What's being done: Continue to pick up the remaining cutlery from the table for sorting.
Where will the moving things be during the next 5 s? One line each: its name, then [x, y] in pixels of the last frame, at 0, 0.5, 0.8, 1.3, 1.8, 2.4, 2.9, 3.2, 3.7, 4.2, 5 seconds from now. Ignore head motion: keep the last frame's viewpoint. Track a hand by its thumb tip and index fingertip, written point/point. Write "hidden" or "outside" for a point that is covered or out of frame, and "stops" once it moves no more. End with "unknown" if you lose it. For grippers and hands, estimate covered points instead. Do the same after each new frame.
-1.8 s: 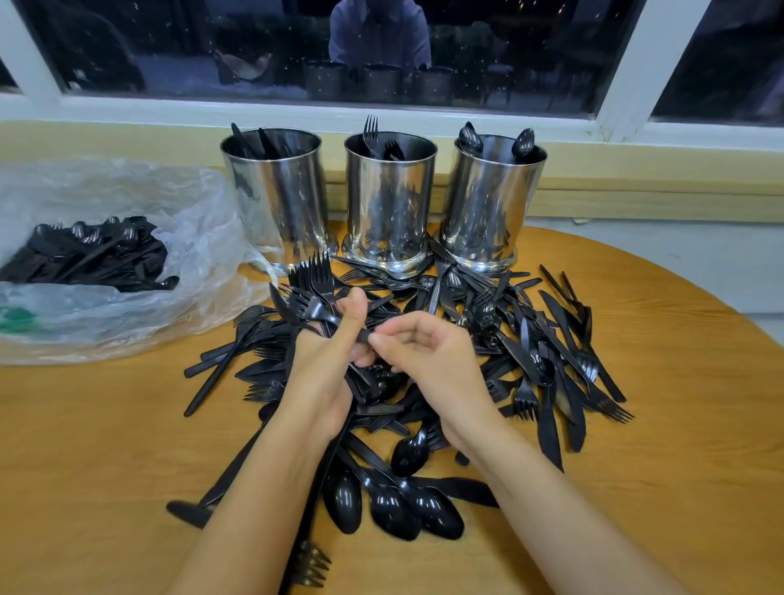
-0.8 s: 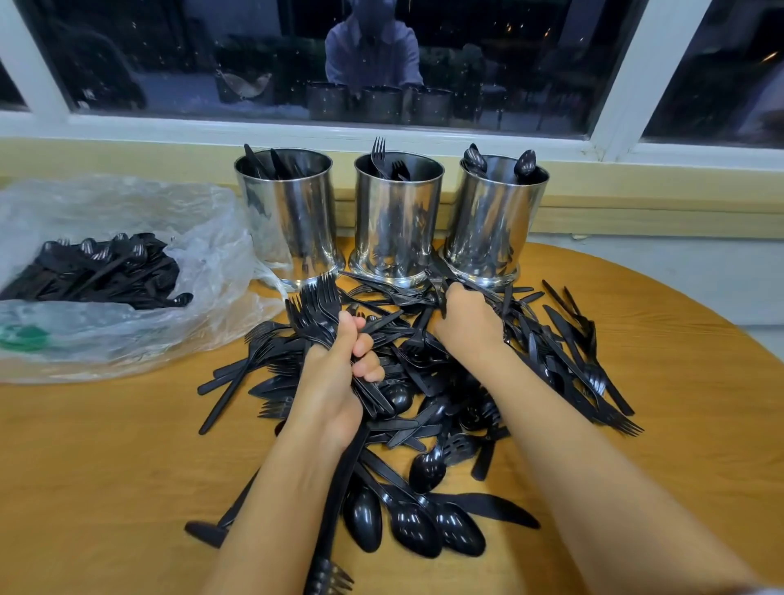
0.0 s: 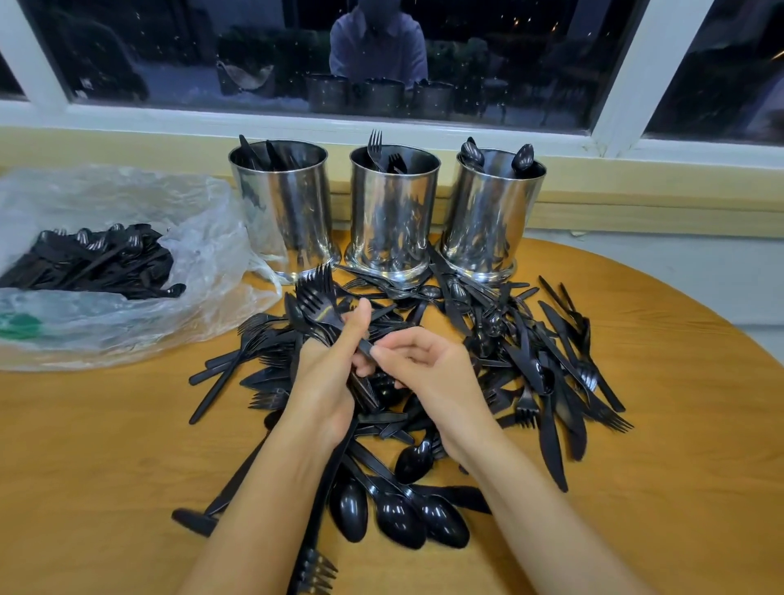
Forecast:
bundle of black plastic cutlery: [338, 341] [330, 336] [332, 341] [333, 343] [331, 344] [317, 339] [323, 339] [324, 339] [328, 342] [350, 353] [402, 370]
black plastic knife: hidden hidden hidden [435, 278] [443, 228] [300, 337] [310, 349] [313, 350] [325, 351] hidden hidden
black plastic knife: hidden hidden hidden hidden hidden hidden [439, 262] [438, 261] [451, 233] [413, 313] [386, 358]
left hand: [366, 301]/[366, 335] [340, 303]/[355, 309] [342, 303]/[357, 309] [347, 306]/[363, 315] [346, 302]/[362, 316] [328, 284]/[336, 313] [329, 307]/[339, 306] [333, 308]/[340, 308] [338, 308]/[351, 312] [367, 289]/[392, 323] [437, 350]/[453, 359]
right hand: [376, 351]/[373, 348] [447, 309]/[440, 309] [440, 278]/[439, 274] [439, 283]/[443, 276] [451, 216]/[449, 207] [346, 358]/[341, 343] [445, 272]/[440, 276] [445, 270]/[449, 266] [463, 223]/[461, 217] [423, 234]/[406, 225] [377, 309]/[405, 325]

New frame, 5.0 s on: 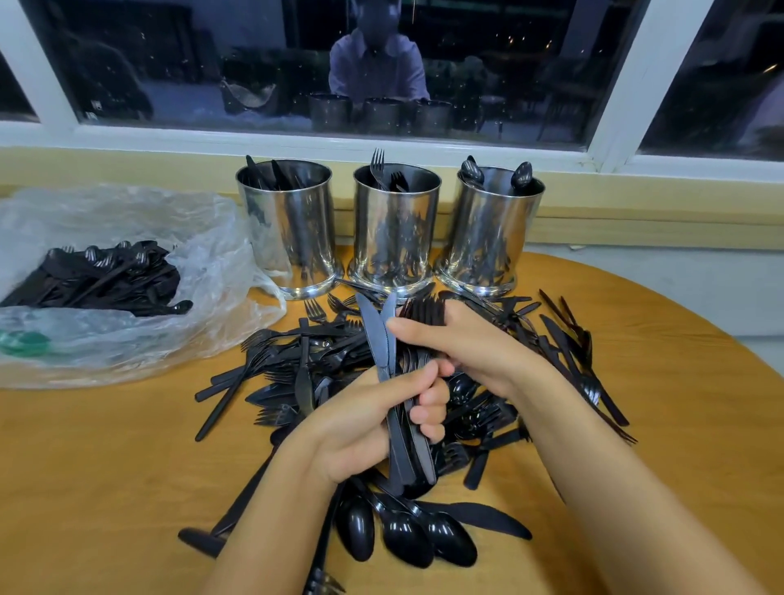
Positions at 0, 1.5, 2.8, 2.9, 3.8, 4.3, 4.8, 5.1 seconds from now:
bundle of black plastic cutlery: [408, 386] [383, 364] [377, 362] stops
black plastic fork: hidden [578, 385] [401, 343] [395, 353] [385, 365] hidden hidden hidden
black plastic knife: hidden hidden hidden hidden [551, 381] [569, 359] [604, 305] [459, 340]
left hand: [443, 366]/[459, 375] [394, 336]/[414, 346] [385, 338]/[410, 339] [384, 338]/[406, 336] [390, 339]/[406, 335] [391, 340]/[407, 337] [388, 340]/[404, 336] [386, 338]/[401, 334]
right hand: [383, 326]/[410, 342] [568, 378]/[567, 358] [418, 377]/[422, 370] [410, 384]/[415, 378] [538, 348]/[557, 339] [574, 313]/[578, 296] [646, 297]/[663, 299] [492, 335]/[494, 333]

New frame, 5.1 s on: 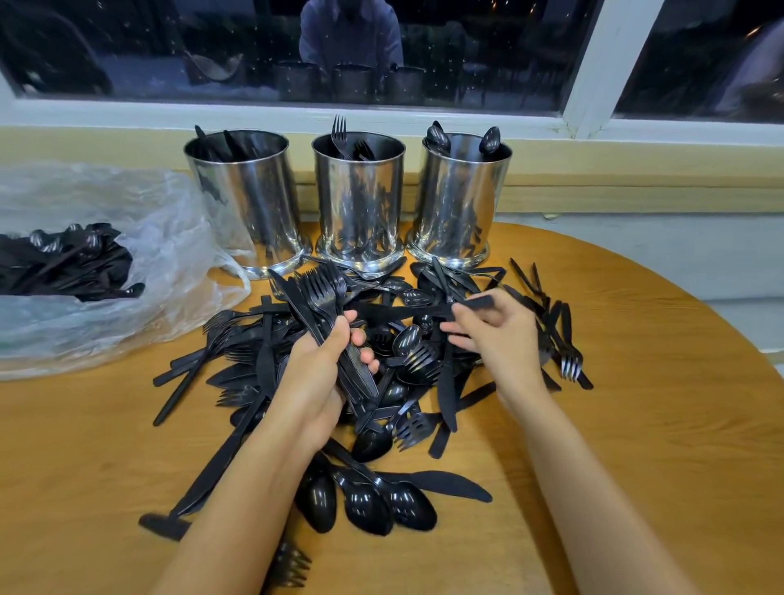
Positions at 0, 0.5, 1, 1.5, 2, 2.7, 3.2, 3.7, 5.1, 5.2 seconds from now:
bundle of black plastic cutlery: [336, 339] [335, 337] [322, 340] [350, 336] [351, 341] [309, 320] [340, 326] [304, 318] [303, 324] [305, 325]
black plastic knife: [423, 312] [415, 318] [345, 310] [340, 347] [349, 338] [389, 283] [369, 310] [327, 301] [320, 312] [322, 312]
left hand: [346, 313]/[362, 308] [341, 316]/[359, 313] [341, 296]/[353, 321] [372, 324]/[379, 331] [384, 333]/[381, 339] [331, 289]/[340, 307] [366, 317]/[371, 302] [325, 299]/[335, 291] [316, 308]/[328, 299] [318, 308]/[331, 303]
right hand: [455, 305]/[458, 304] [448, 320]/[447, 330] [392, 337]/[389, 339] [341, 300]/[354, 293] [327, 295]/[327, 296] [396, 225]/[389, 229] [352, 269]/[369, 275] [402, 262]/[391, 256] [460, 282]/[469, 273] [456, 284]/[455, 280]

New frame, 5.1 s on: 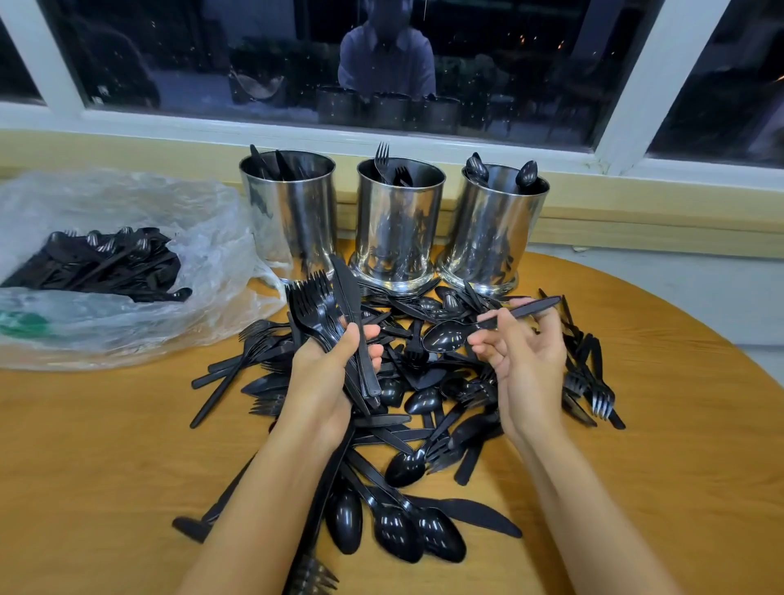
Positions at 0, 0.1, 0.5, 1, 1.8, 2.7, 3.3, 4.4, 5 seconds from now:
bundle of black plastic cutlery: [341, 340] [342, 341] [349, 349] [351, 349] [343, 343] [345, 341] [341, 341] [354, 350] [341, 345]
black plastic spoon: [492, 323] [480, 319] [401, 333] [361, 340] [333, 353] [329, 351] [323, 349] [335, 359] [324, 348]
black plastic knife: hidden hidden hidden hidden [454, 357] [387, 328] [365, 345] hidden hidden
black plastic fork: hidden hidden hidden hidden hidden hidden [454, 354] [384, 336] hidden
left hand: [354, 325]/[365, 317] [356, 326]/[367, 321] [371, 337]/[373, 343] [387, 319]/[383, 359] [361, 321]/[374, 319] [363, 320]/[378, 317] [362, 323]/[378, 338] [369, 321]/[381, 342] [358, 321]/[369, 328]
right hand: [499, 311]/[509, 302] [495, 313]/[495, 309] [444, 331]/[423, 330] [404, 353]/[403, 346] [456, 358]/[451, 331] [408, 351]/[410, 346] [456, 355]/[448, 335] [399, 354]/[396, 339] [446, 334]/[442, 327]

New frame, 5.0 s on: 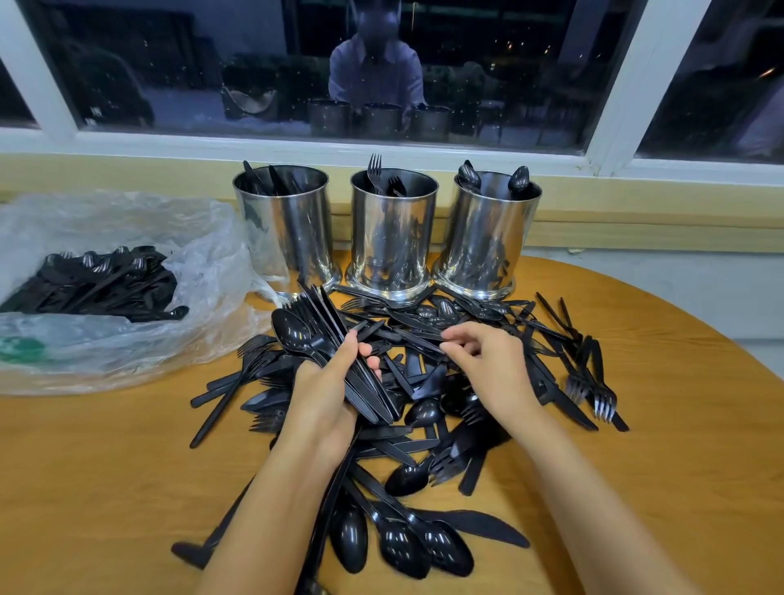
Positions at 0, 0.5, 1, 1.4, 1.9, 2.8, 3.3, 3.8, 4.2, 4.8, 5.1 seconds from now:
black plastic spoon: [322, 362] [327, 365] [321, 366] [338, 374] hidden hidden hidden hidden hidden hidden hidden
black plastic spoon: hidden [451, 296] [402, 349] [374, 342] [327, 375] [339, 380] [341, 380] [340, 380] [329, 375] stops
black plastic knife: hidden hidden hidden hidden hidden [431, 327] [433, 338] [359, 352] hidden hidden hidden
black plastic knife: hidden hidden hidden hidden hidden hidden hidden hidden [452, 336] [414, 318] [362, 353]
left hand: [356, 333]/[367, 339] [360, 335]/[374, 347] [359, 339]/[368, 350] [364, 327]/[386, 354] [349, 332]/[355, 344] [369, 339]/[374, 344] [370, 340]/[377, 349] [364, 335]/[376, 353] [356, 335]/[366, 349] [362, 341]/[376, 349] [359, 339]/[375, 344]
right hand: [445, 343]/[440, 335] [446, 306]/[444, 275] [420, 360]/[411, 348] [396, 359]/[393, 347] [397, 360]/[392, 360] [435, 310]/[427, 307] [433, 346]/[436, 325] [383, 383]/[379, 383] [468, 332]/[462, 318] [429, 342]/[422, 336] [394, 388]/[397, 389]

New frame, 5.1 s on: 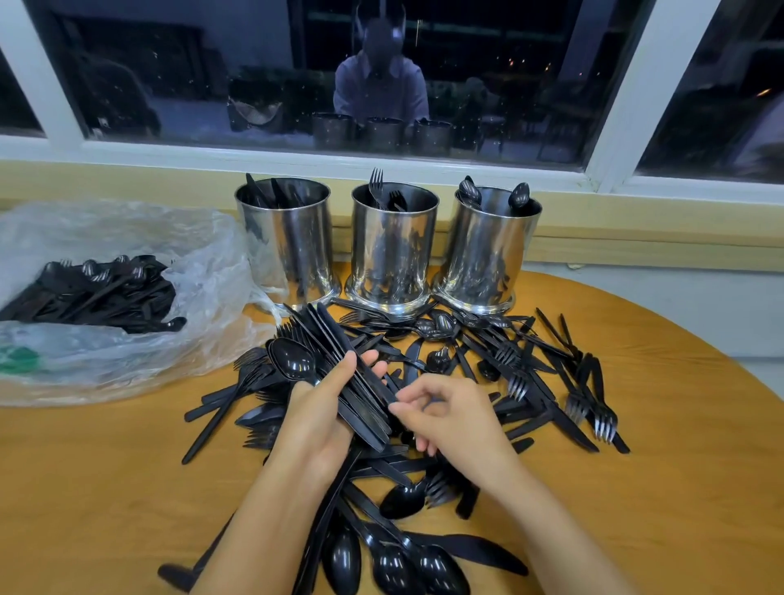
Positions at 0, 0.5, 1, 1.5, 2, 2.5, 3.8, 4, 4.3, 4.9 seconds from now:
bundle of black plastic cutlery: [338, 377] [329, 376] [338, 378] [340, 381] [344, 383] [331, 381] [241, 449] [267, 438] [278, 388] [259, 396]
pile of black plastic cutlery: [418, 422] [418, 422] [418, 422] [418, 422] [418, 422] [418, 422] [434, 396] [434, 382] stops
black plastic spoon: hidden hidden [453, 347] [447, 310] [420, 366] [330, 398] [230, 467] [257, 453] [270, 401] [249, 411]
left hand: [357, 354]/[373, 360] [348, 350]/[361, 362] [356, 354]/[369, 364] [360, 354]/[370, 364] [361, 354]/[374, 368] [356, 341]/[369, 364] [275, 407]/[277, 420] [300, 397]/[300, 410] [304, 355]/[304, 366] [287, 362]/[286, 370]
right hand: [392, 406]/[395, 407] [451, 356]/[443, 351] [460, 349]/[442, 343] [448, 307]/[426, 324] [424, 360]/[413, 352] [347, 398]/[341, 394] [374, 455]/[355, 423] [393, 427]/[380, 409] [397, 382]/[386, 377] [346, 353]/[356, 352]

